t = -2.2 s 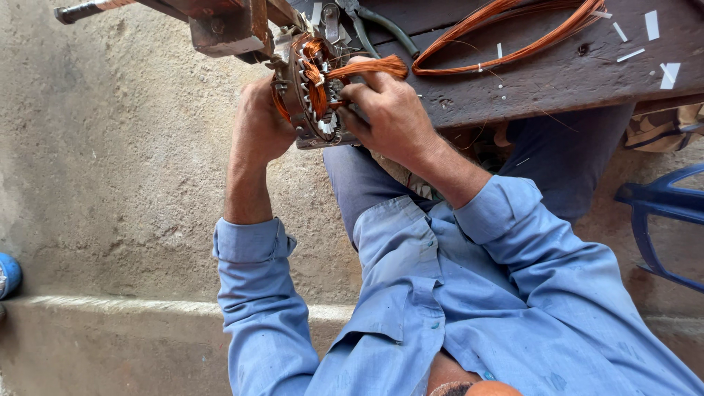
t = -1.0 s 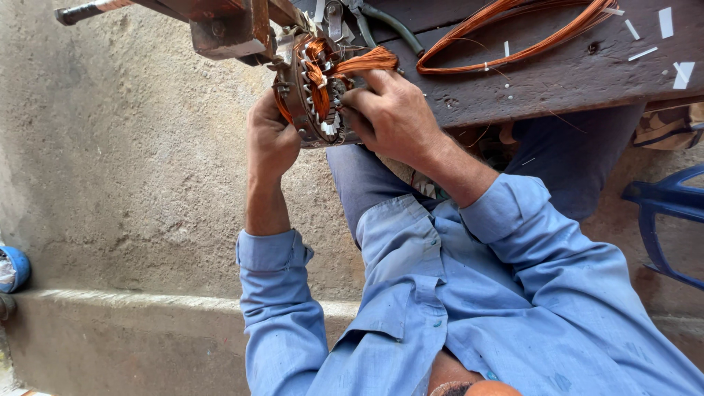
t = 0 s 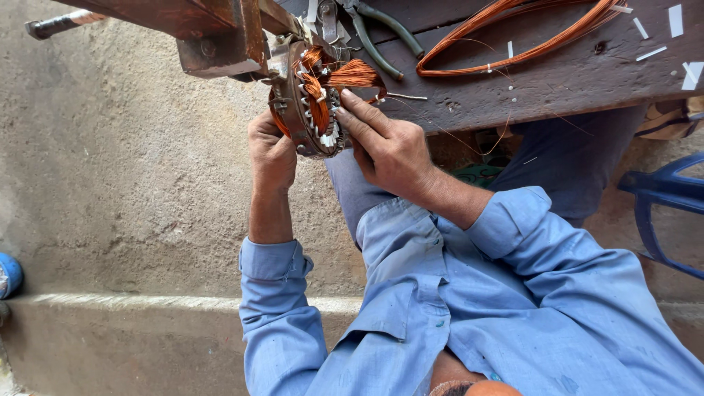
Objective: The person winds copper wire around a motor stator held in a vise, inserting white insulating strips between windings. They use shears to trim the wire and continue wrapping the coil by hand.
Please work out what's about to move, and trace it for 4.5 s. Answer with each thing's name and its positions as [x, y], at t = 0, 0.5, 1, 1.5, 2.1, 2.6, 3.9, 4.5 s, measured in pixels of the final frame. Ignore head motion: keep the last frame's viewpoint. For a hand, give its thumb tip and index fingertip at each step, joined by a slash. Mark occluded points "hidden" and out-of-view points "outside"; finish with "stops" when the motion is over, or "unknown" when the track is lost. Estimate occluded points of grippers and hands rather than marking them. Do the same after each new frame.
copper wire coil: [348, 75] [353, 60] [354, 54] [355, 57] [356, 59] [357, 62] [343, 52] [341, 75]
left hand: [303, 120]/[304, 115] [300, 111]/[303, 101] [312, 109]/[309, 96] [316, 110]/[312, 95] [316, 113]/[313, 102] [317, 114]/[313, 101] [297, 106]/[283, 82] [309, 108]/[303, 93]
right hand: [355, 137]/[338, 110] [345, 111]/[345, 98] [342, 95]/[346, 86] [344, 96]/[345, 88] [348, 111]/[348, 96] [349, 119]/[346, 112] [342, 100]/[345, 73] [356, 81]/[351, 66]

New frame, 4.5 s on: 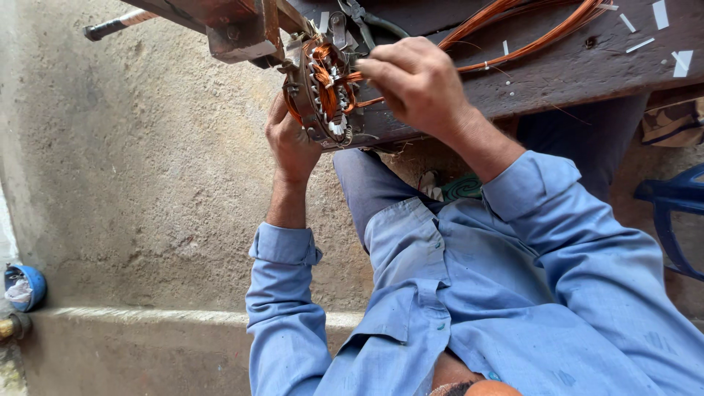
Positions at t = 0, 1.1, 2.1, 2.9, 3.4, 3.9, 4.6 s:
copper wire coil: [352, 77] [344, 82] [341, 78] [338, 80] [338, 79] [342, 73] [353, 65]
left hand: [323, 109]/[317, 95] [333, 108]/[320, 92] [315, 105]/[309, 91] [322, 103]/[313, 91] [318, 103]/[306, 90] [317, 113]/[315, 108] [309, 128]/[312, 105]
right hand: [365, 80]/[360, 66] [352, 85]/[344, 71] [357, 77]/[344, 64] [351, 80]/[346, 69] [347, 80]/[344, 65] [357, 70]/[363, 67] [355, 105]/[353, 97]

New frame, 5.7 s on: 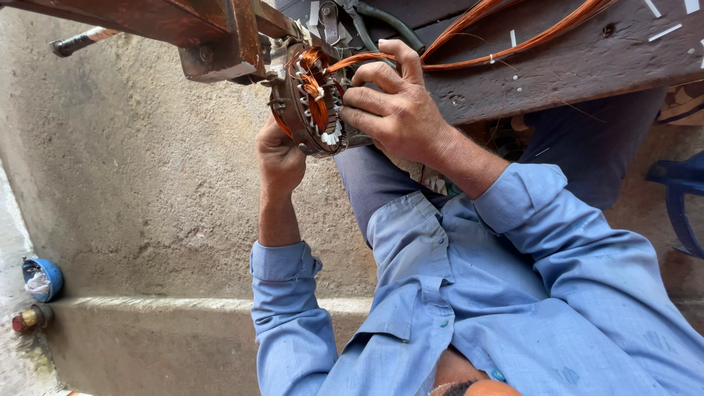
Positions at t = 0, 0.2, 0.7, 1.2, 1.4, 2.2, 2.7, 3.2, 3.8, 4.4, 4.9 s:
copper wire coil: [350, 61] [350, 62] [347, 65] [347, 65] [346, 65] [347, 69] [350, 71] [346, 67] [344, 67] [320, 65] [325, 72]
left hand: [315, 129]/[315, 121] [310, 130]/[311, 124] [310, 130]/[312, 128] [310, 131]/[312, 131] [311, 132]/[309, 130] [309, 133]/[311, 130] [311, 129]/[311, 125] [305, 108]/[294, 96] [285, 98]/[284, 86] [296, 90]/[293, 84] [303, 90]/[298, 83]
right hand: [352, 115]/[347, 116] [354, 117]/[347, 116] [354, 118]/[344, 118] [351, 119]/[345, 117] [350, 117]/[343, 116] [349, 119]/[344, 122] [348, 122]/[345, 125] [351, 120]/[345, 120] [349, 118]/[342, 120] [336, 85]/[338, 71] [329, 73]/[335, 62]

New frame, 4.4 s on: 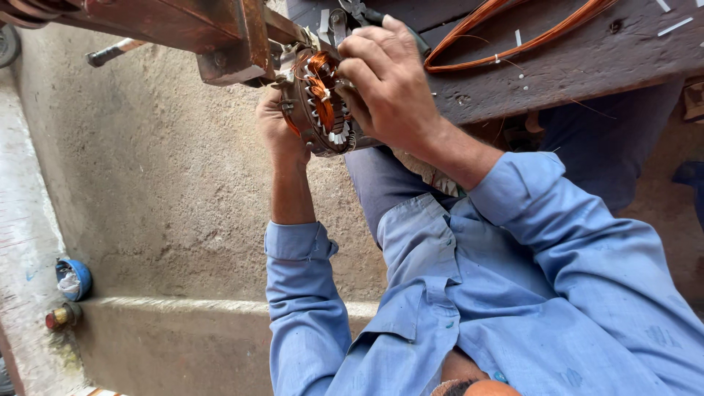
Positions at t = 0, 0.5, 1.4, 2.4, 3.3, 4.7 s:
copper wire coil: [331, 68] [335, 75] [366, 76] [336, 73] [359, 67] [345, 78]
left hand: [309, 93]/[306, 88] [315, 93]/[311, 87] [329, 103]/[318, 74] [332, 99]/[320, 77] [328, 106]/[329, 96] [303, 107]/[310, 104]
right hand: [346, 86]/[347, 73] [339, 76]/[344, 65] [361, 103]/[351, 73] [374, 80]/[376, 71] [367, 75]/[364, 45] [348, 113]/[341, 101]

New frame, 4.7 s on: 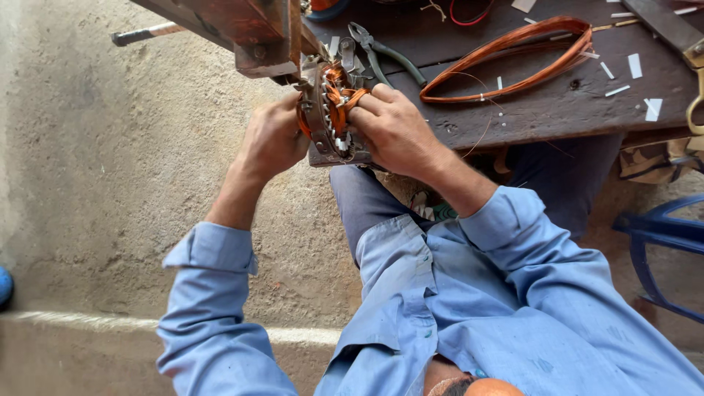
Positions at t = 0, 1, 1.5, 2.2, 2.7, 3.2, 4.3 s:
left hand: [313, 120]/[319, 117] [329, 121]/[330, 121] [327, 112]/[332, 108] [329, 115]/[332, 107] [330, 120]/[337, 110] [329, 118]/[335, 107] [337, 128]/[337, 117]
right hand: [354, 129]/[350, 118] [363, 132]/[358, 123] [356, 102]/[361, 73] [359, 99]/[356, 71] [361, 100]/[359, 71] [364, 99]/[368, 73] [361, 134]/[360, 126]

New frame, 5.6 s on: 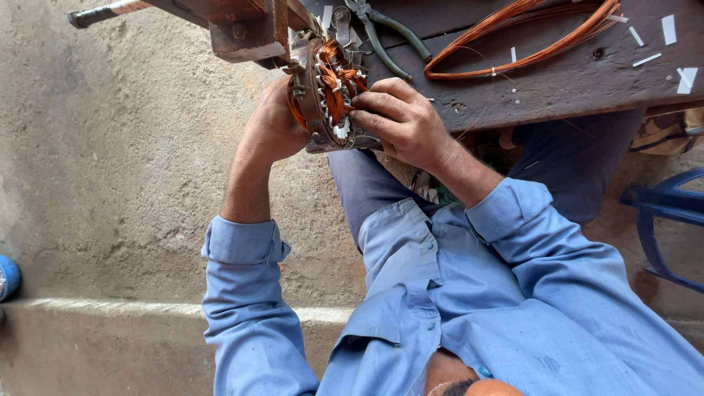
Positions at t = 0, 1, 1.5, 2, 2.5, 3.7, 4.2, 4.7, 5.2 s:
left hand: [328, 118]/[321, 91] [336, 118]/[322, 87] [319, 115]/[319, 102] [315, 118]/[315, 112] [324, 119]/[325, 114] [326, 118]/[320, 102] [312, 121]/[316, 112] [319, 124]/[320, 115] [320, 119]/[321, 101]
right hand: [360, 120]/[349, 111] [370, 121]/[353, 114] [368, 120]/[353, 113] [362, 125]/[347, 114] [368, 126]/[355, 116] [373, 133]/[353, 120] [366, 130]/[349, 116] [369, 138]/[348, 119] [372, 135]/[348, 115]

